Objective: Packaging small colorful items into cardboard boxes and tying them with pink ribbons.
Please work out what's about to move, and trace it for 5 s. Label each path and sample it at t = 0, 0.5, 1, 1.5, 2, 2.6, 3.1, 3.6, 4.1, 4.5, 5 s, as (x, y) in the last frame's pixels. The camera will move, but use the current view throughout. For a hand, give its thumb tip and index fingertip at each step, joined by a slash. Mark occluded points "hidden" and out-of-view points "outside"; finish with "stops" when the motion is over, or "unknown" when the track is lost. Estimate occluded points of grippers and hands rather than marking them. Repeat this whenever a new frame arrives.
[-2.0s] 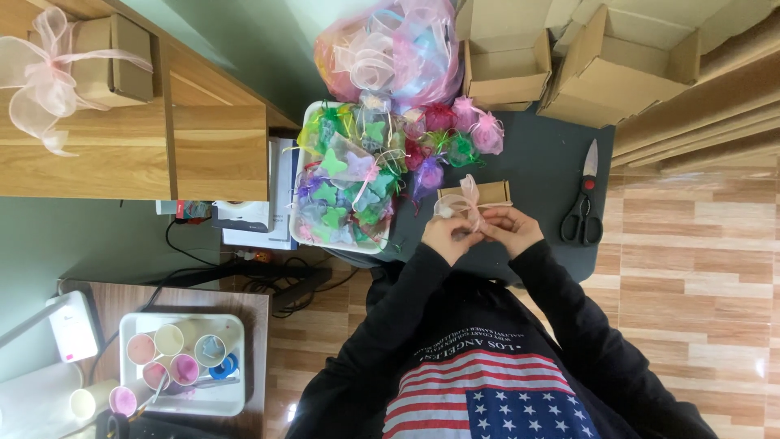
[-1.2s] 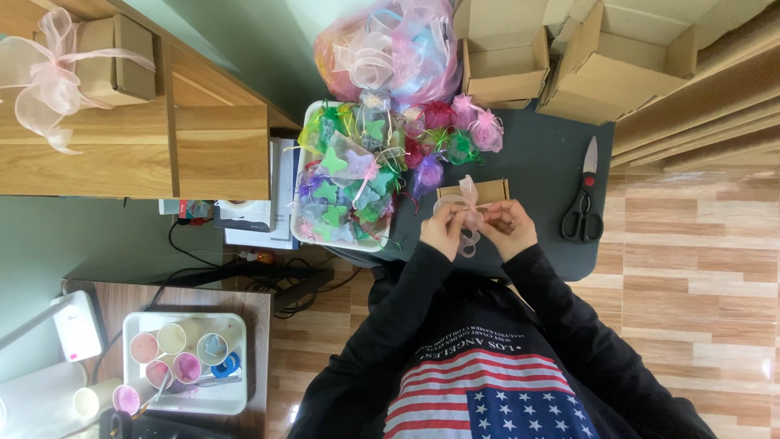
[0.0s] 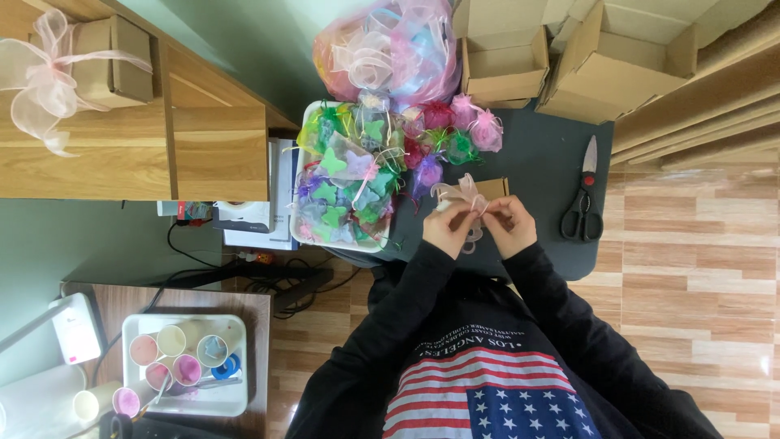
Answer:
left hand: (476, 215)/(471, 205) (472, 224)/(470, 215) (470, 219)/(471, 218) (459, 213)/(460, 216) (477, 230)/(479, 223) (478, 225)/(473, 217) (483, 227)/(481, 218) (473, 223)/(469, 218) (475, 221)/(477, 226) (479, 223)/(478, 223) (473, 224)/(476, 219)
right hand: (485, 215)/(492, 206) (488, 223)/(488, 218) (487, 225)/(484, 225) (490, 226)/(486, 231) (487, 229)/(491, 225) (493, 212)/(486, 214) (495, 211)/(487, 212) (503, 212)/(489, 215) (487, 227)/(491, 236) (493, 221)/(496, 217) (491, 220)/(486, 216)

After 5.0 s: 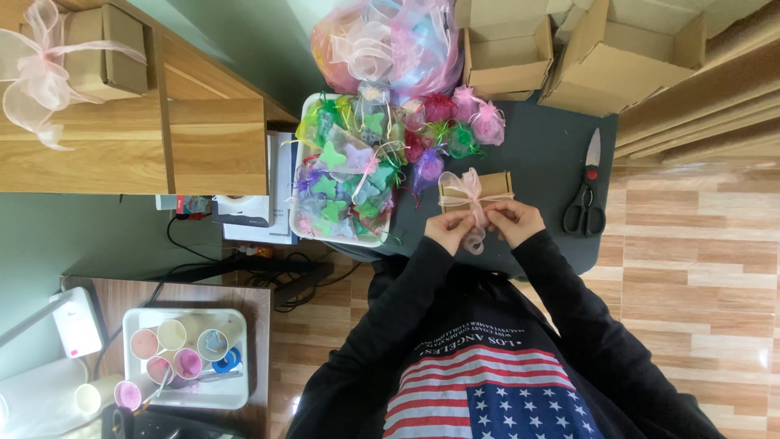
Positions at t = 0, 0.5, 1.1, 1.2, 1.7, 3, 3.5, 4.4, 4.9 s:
left hand: (472, 219)/(475, 214) (482, 228)/(477, 209) (484, 230)/(480, 223) (483, 230)/(479, 223) (479, 221)/(470, 214) (467, 210)/(454, 208) (474, 213)/(461, 205) stops

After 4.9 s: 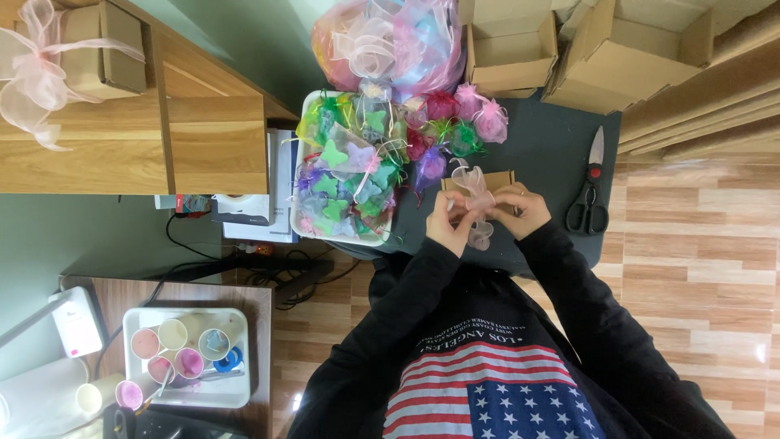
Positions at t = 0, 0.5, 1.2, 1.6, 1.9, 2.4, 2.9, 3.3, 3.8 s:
left hand: (476, 213)/(462, 200) (473, 213)/(464, 199) (475, 235)/(470, 226) (470, 190)/(463, 178) (475, 190)/(464, 176) (475, 190)/(471, 177) (476, 196)/(478, 178) (479, 192)/(480, 184) (471, 188)/(475, 180)
right hand: (490, 214)/(488, 200) (486, 221)/(486, 208) (516, 210)/(503, 211) (485, 178)/(491, 166) (485, 181)/(488, 177) (489, 192)/(489, 173) (494, 195)/(486, 179) (491, 190)/(488, 182) (495, 184)/(494, 178)

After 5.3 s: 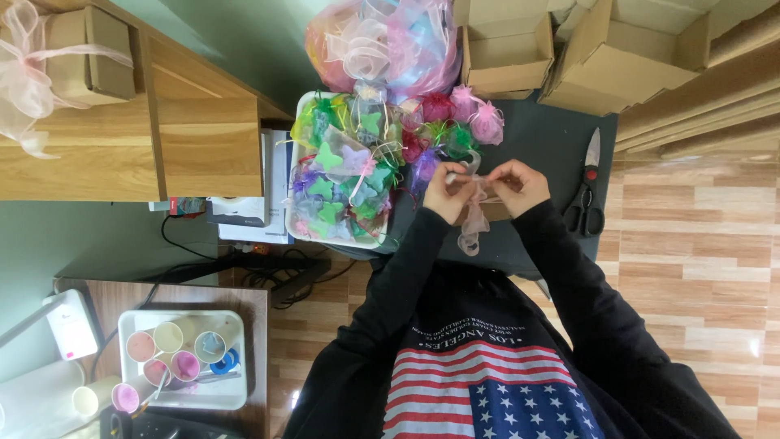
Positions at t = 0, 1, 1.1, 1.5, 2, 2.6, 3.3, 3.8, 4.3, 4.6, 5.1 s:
left hand: (472, 185)/(461, 170) (472, 186)/(467, 182) (471, 185)/(466, 183) (472, 179)/(470, 171) (477, 180)/(467, 158) (476, 178)/(463, 161) (466, 163)/(454, 158) (482, 184)/(487, 163) (488, 187)/(478, 184) (496, 179)/(486, 176) (483, 172)/(478, 167)
right hand: (493, 183)/(491, 180) (480, 184)/(476, 183) (480, 183)/(475, 181) (488, 181)/(490, 174) (495, 175)/(487, 173) (495, 172)/(495, 160) (504, 173)/(509, 160) (481, 211)/(507, 196) (518, 210)/(524, 199) (485, 206)/(515, 199) (497, 222)/(510, 212)

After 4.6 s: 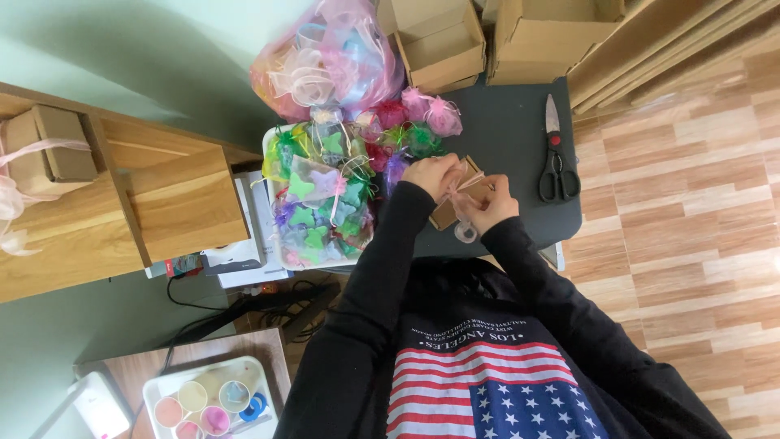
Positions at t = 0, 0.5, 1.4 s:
left hand: (462, 170)/(452, 169) (450, 166)/(444, 162) (452, 201)/(434, 184)
right hand: (457, 199)/(485, 185) (475, 211)/(485, 198) (477, 210)/(497, 172)

